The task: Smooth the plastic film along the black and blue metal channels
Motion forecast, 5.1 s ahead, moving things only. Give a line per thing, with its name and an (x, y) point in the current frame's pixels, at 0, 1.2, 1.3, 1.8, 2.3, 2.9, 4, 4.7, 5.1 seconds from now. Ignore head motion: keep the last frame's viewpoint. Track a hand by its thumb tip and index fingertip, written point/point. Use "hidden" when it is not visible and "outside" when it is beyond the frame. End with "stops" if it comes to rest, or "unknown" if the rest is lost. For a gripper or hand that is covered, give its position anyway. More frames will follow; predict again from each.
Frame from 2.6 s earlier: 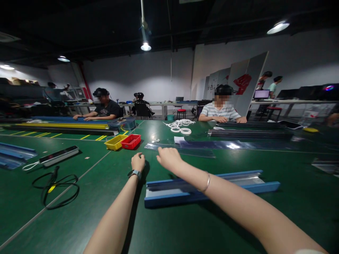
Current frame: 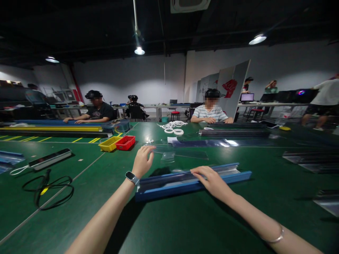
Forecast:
blue metal channel: (192, 183) (195, 181) (198, 179) (199, 169) stops
clear plastic film strip: (179, 164) (196, 174) (198, 171) (201, 163) (198, 163) (198, 163) (197, 164) (199, 163) (197, 160)
left hand: (153, 153)/(156, 149) (156, 192)/(155, 188) (157, 187)/(157, 184) (164, 172)/(163, 170) (163, 172)/(159, 171) (159, 168)/(154, 170) unknown
right hand: (197, 175)/(193, 173) (219, 181)/(214, 176) (219, 179)/(214, 175) (220, 171)/(217, 169) (218, 170)/(218, 170) (214, 167)/(216, 170) (213, 166)/(218, 172) (214, 167)/(216, 171) (215, 168)/(214, 163)

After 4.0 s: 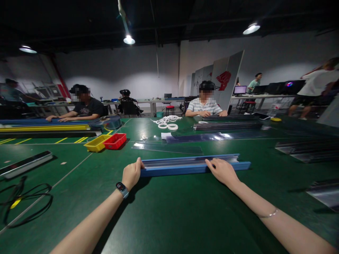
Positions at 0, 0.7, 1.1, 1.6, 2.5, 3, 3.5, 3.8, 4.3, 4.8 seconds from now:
clear plastic film strip: (191, 163) (191, 163) (188, 161) (183, 159) (189, 161) (190, 162) (190, 162) (190, 163) (191, 163) (194, 163)
right hand: (208, 163)/(213, 168) (210, 163)/(212, 167) (210, 165)/(209, 160) (210, 165)/(206, 157) (228, 159)/(220, 153) (224, 161)/(220, 161) (225, 163)/(221, 163) (224, 163)/(221, 163) (224, 162)/(221, 162) (225, 161)/(227, 166)

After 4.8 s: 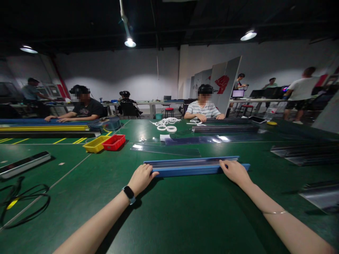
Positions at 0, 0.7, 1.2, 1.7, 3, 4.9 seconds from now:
blue metal channel: (193, 168) (205, 165) (205, 165) (205, 165) (204, 166) (200, 163)
clear plastic film strip: (191, 164) (203, 162) (203, 162) (203, 162) (202, 162) (197, 161)
left hand: (158, 173)/(152, 173) (168, 170)/(164, 171) (167, 170)/(163, 170) (168, 170)/(162, 171) (139, 157)/(144, 160) unknown
right hand: (221, 163)/(224, 168) (170, 166)/(172, 169) (171, 166)/(171, 169) (170, 166)/(172, 170) (152, 171)/(159, 170) (151, 168)/(156, 168)

